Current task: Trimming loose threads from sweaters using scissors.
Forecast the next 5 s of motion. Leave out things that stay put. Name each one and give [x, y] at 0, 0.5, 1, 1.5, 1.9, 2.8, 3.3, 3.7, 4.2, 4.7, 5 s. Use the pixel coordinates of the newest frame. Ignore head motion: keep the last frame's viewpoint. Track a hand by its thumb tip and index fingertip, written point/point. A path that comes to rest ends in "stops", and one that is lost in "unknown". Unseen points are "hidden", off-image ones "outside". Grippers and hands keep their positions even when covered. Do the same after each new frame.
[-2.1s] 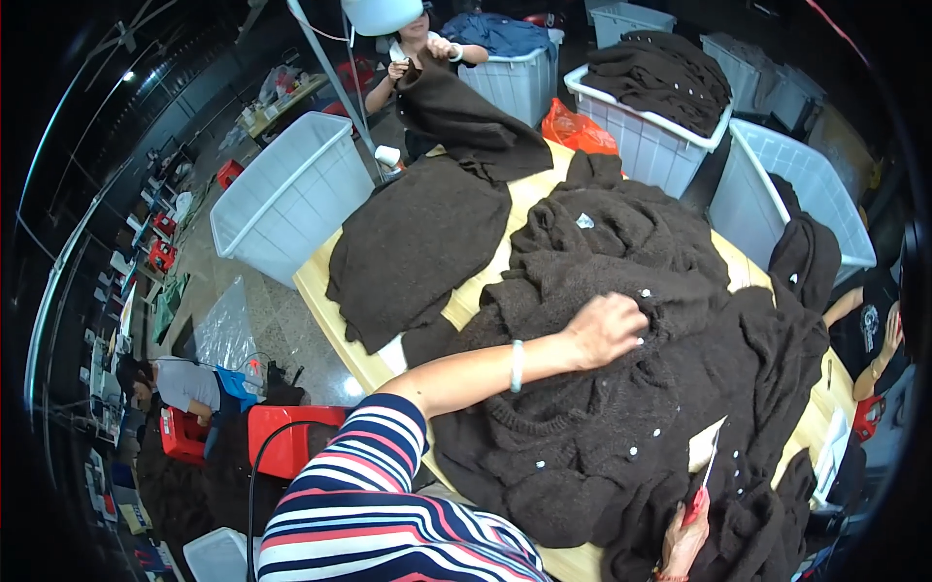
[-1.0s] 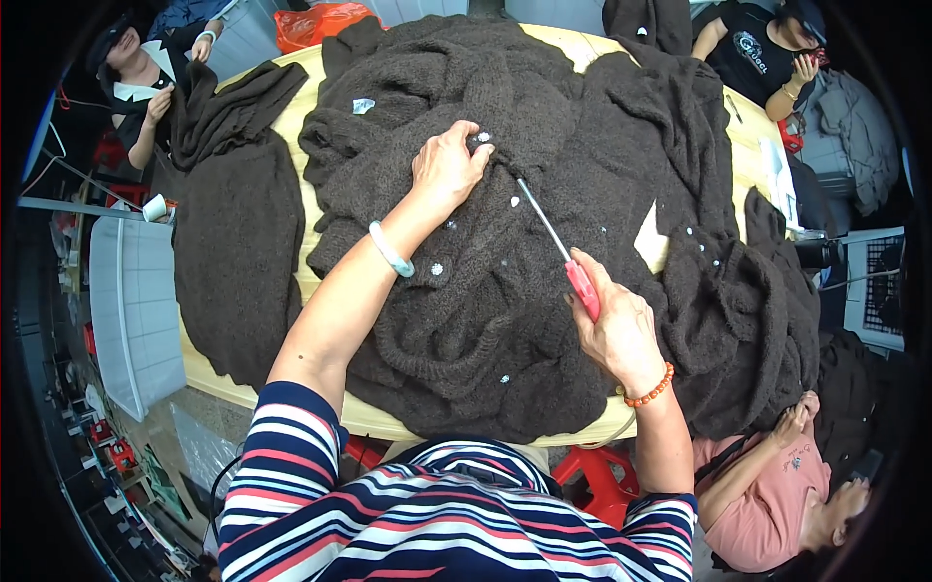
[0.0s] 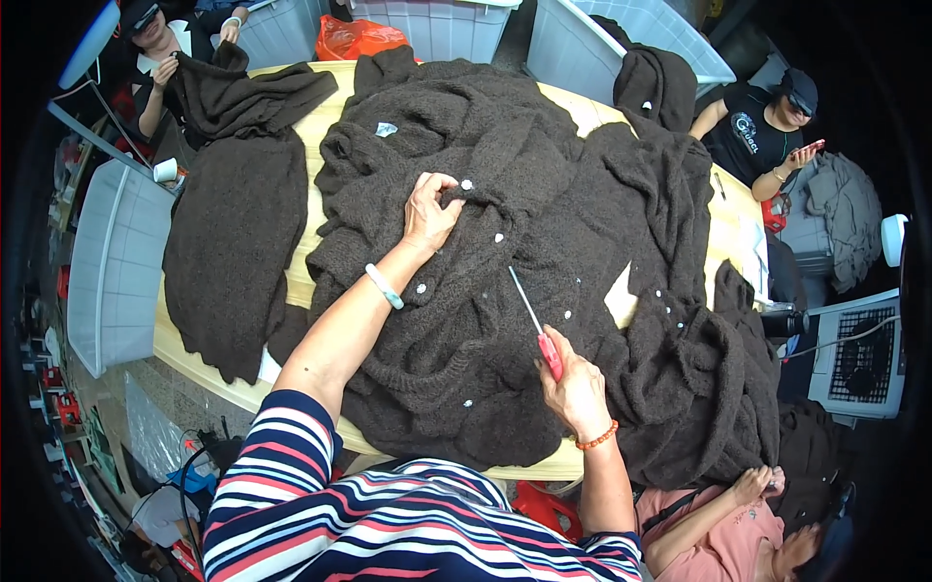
red-handled thread trimming tool: [542, 333] [537, 282] [521, 260] [523, 273] [523, 294] [528, 288] [516, 261] [506, 268] [503, 299] [496, 290] [504, 311]
left hand: [467, 199]/[454, 184] [478, 186]/[475, 179] [473, 199]/[484, 189] [472, 206]/[469, 175] [461, 225]/[453, 206] [478, 186]/[464, 172] [473, 200]/[477, 190] [471, 198]/[467, 191] [459, 224]/[453, 212] [449, 224]/[449, 219] [445, 255]/[436, 236]
right hand: [544, 363]/[553, 326] [537, 316]/[549, 282] [521, 290]/[532, 264] [524, 308]/[532, 278] [523, 327]/[530, 296] [525, 322]/[533, 292] [518, 294]/[530, 273] [513, 301]/[523, 283] [514, 331]/[522, 312] [504, 322]/[516, 312] [507, 344]/[517, 327]

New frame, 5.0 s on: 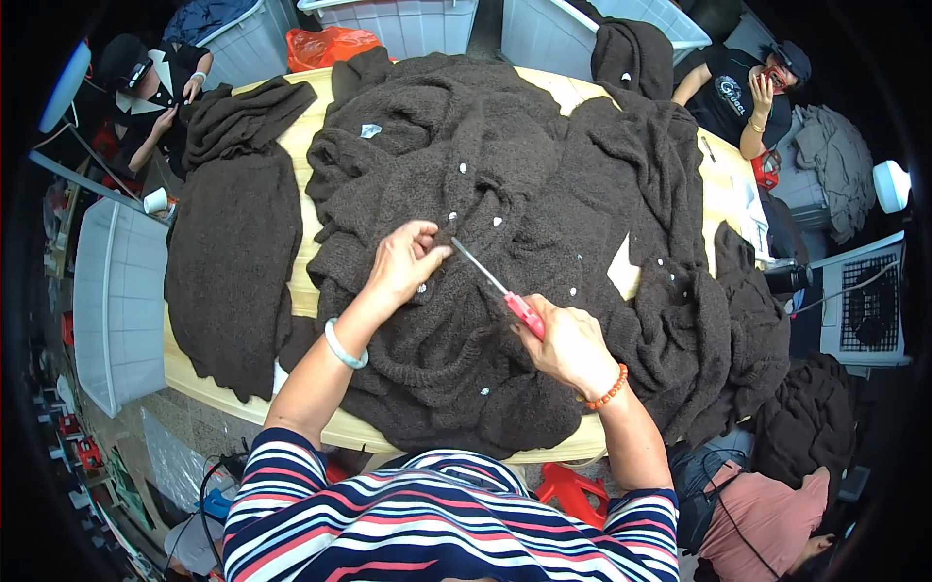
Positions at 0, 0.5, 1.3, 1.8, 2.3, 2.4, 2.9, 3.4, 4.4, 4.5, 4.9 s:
red-handled thread trimming tool: [508, 295] [492, 334] [499, 339] [503, 323] [517, 337] [511, 347] [475, 354] [493, 348] [509, 294] [503, 305] [577, 324]
left hand: [442, 248]/[431, 230] [437, 266]/[427, 258] [427, 267]/[431, 258] [442, 274]/[446, 267] [411, 305]/[407, 274] [408, 312]/[406, 284] [405, 304]/[410, 296] [418, 277]/[416, 250] [450, 230]/[441, 227] [444, 226]/[435, 223] [367, 193]/[359, 195]
right hand: [516, 328]/[524, 310] [511, 361]/[517, 343] [516, 369]/[522, 355] [522, 349]/[531, 341] [531, 366]/[535, 349] [527, 373]/[531, 356] [498, 381]/[505, 368] [509, 379]/[513, 362] [521, 328]/[532, 320] [520, 337]/[530, 327] [574, 352]/[580, 341]

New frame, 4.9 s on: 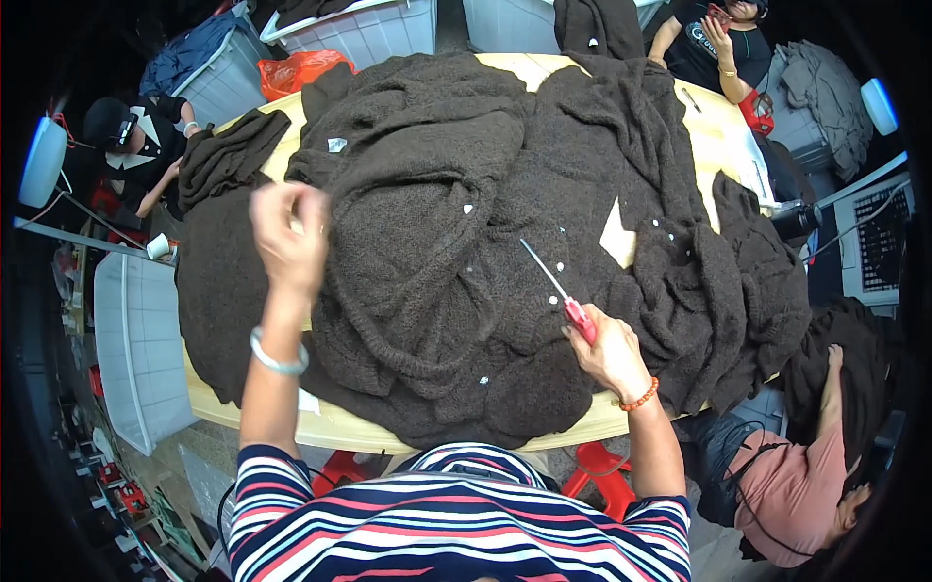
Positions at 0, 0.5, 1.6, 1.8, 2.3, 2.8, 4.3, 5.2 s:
red-handled thread trimming tool: [566, 300] [559, 263] [550, 343] [527, 412] [534, 376] [528, 351] [505, 345] [508, 393]
left hand: [329, 206]/[323, 208] [493, 357]/[489, 343] [472, 316]/[473, 308] [464, 327]/[463, 319] [473, 304]/[459, 287] [455, 297]/[454, 293] [449, 253]/[453, 249] [432, 339]/[424, 318]
right hand: [566, 330]/[572, 317] [559, 291]/[572, 288] [555, 374]/[560, 353] [541, 431]/[546, 411] [544, 400]/[552, 386] [537, 380]/[546, 368] [521, 370]/[532, 359] [524, 418]/[528, 400]

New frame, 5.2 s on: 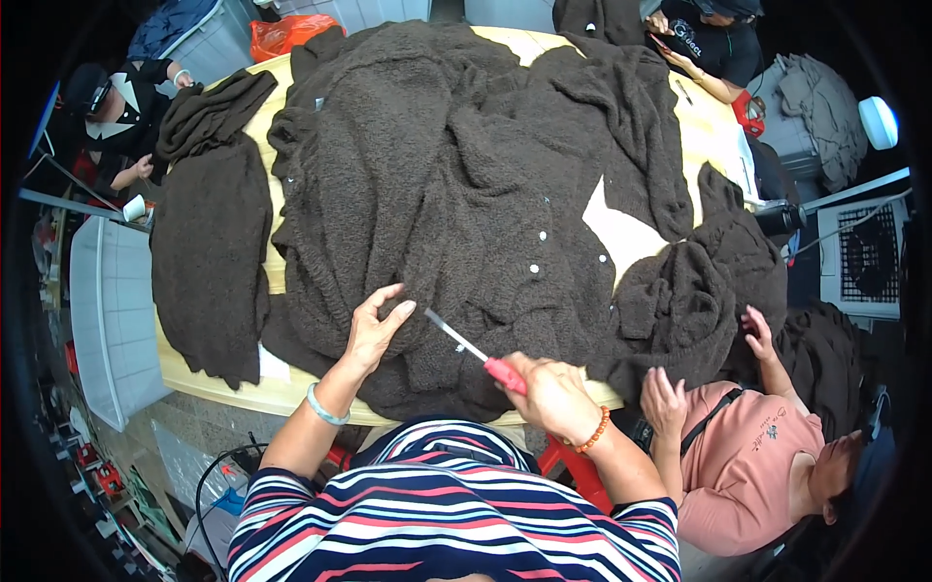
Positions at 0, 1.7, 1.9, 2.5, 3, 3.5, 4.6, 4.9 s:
red-handled thread trimming tool: [488, 361] [484, 370] [497, 362] [511, 340] [512, 323] [515, 345] [494, 275] [508, 278]
dark brown buttoned sweater: [400, 211] [391, 213] [388, 216] [371, 184] [386, 176] [393, 197] [89, 394] [163, 249]
left hand: [413, 303]/[405, 282] [419, 300]/[410, 293] [419, 324]/[402, 311] [306, 209]/[303, 196] [341, 260]/[339, 223] [422, 296]/[409, 280] unknown
right hand: [504, 388]/[509, 370] [503, 387]/[510, 373] [514, 384]/[522, 371] [517, 363]/[524, 349] [520, 345]/[523, 329] [526, 372]/[536, 355] [499, 299]/[502, 280] [500, 303]/[506, 278]

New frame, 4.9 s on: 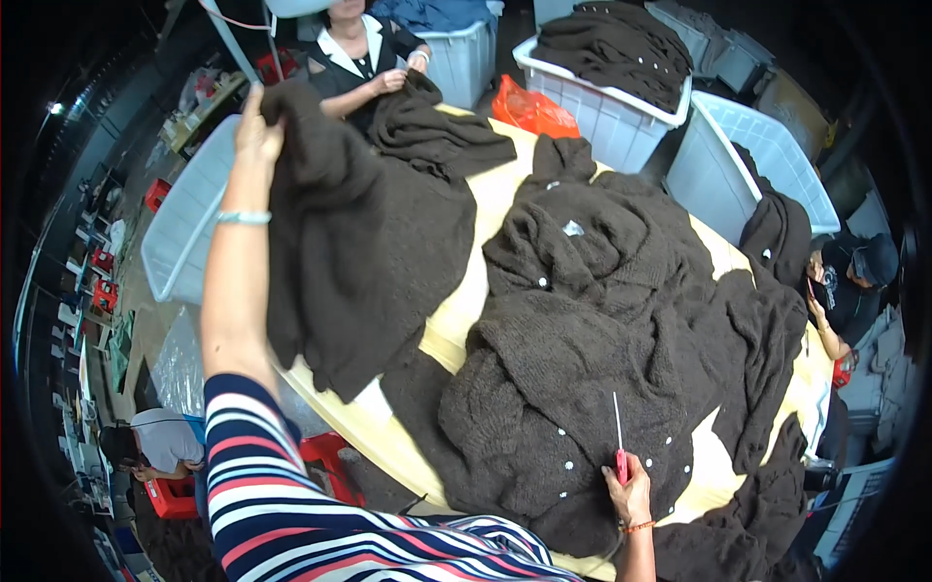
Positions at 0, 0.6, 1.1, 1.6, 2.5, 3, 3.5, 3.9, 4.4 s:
red-handled thread trimming tool: [620, 450] [634, 453] [633, 524] [625, 530] [603, 532] [595, 545] [628, 511] [644, 468] [613, 537]
dark brown buttoned sweater: [332, 226] [397, 261] stops
dark brown buttoned sweater: [568, 371] [568, 371] [571, 360] [569, 350] [550, 356] [551, 357] [555, 357] [549, 351] [547, 365]
left hand: [245, 86]/[259, 91] [605, 422]/[617, 407] [595, 474]/[606, 469] [610, 443]/[625, 420] [580, 489]/[608, 469] [577, 487]/[606, 468] [618, 424]/[629, 410] [614, 412]/[618, 406] [582, 485]/[606, 464]
right hand: [604, 466]/[618, 448] [621, 478]/[639, 459] [621, 545]/[635, 532] [619, 551]/[628, 540] [606, 552]/[612, 550] [596, 567]/[603, 559] [623, 536]/[630, 530] [637, 498]/[644, 497] [613, 562]/[619, 556]

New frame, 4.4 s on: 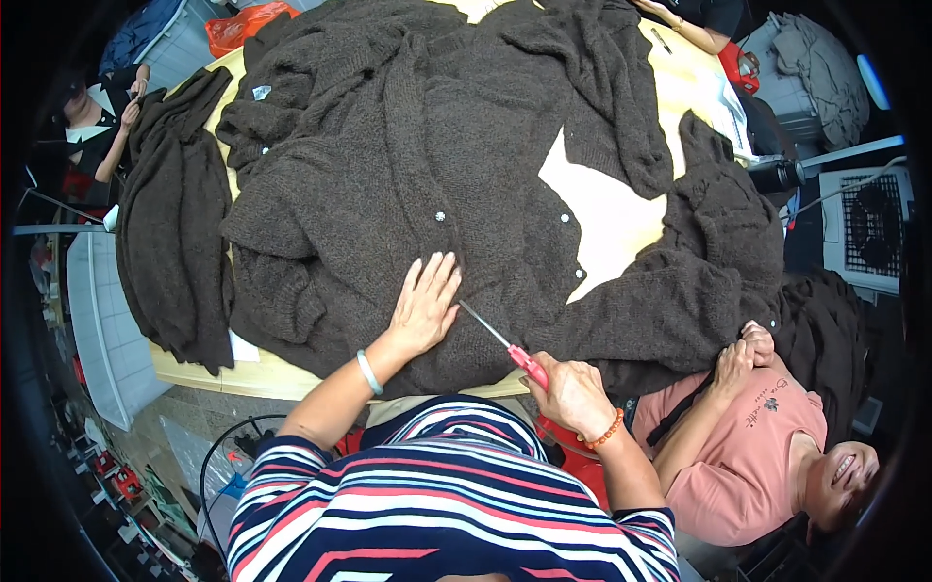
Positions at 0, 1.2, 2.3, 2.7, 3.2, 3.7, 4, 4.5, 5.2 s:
red-handled thread trimming tool: [511, 348] [518, 319] [514, 358] [507, 339] [481, 345] [546, 337] [565, 343] [537, 315] [577, 320]
dark brown buttoned sweater: [376, 211] [375, 213] [377, 208] [371, 211] [375, 206] [391, 208] [397, 204] [360, 201] [362, 158]
left hand: [454, 305]/[459, 268] [467, 284]/[459, 262] [457, 319]/[466, 289] [447, 250]/[448, 235] [433, 255]/[430, 250] [474, 273]/[492, 227] [493, 205]/[500, 193] [349, 295]/[340, 278] [405, 141]/[400, 135]
right hand: [530, 378]/[537, 366] [533, 352]/[544, 345] [533, 389]/[540, 381] [529, 369]/[536, 365] [510, 373]/[520, 365] [554, 368]/[562, 362] [568, 376]/[576, 369] [547, 346]/[554, 339] [575, 348]/[578, 345]

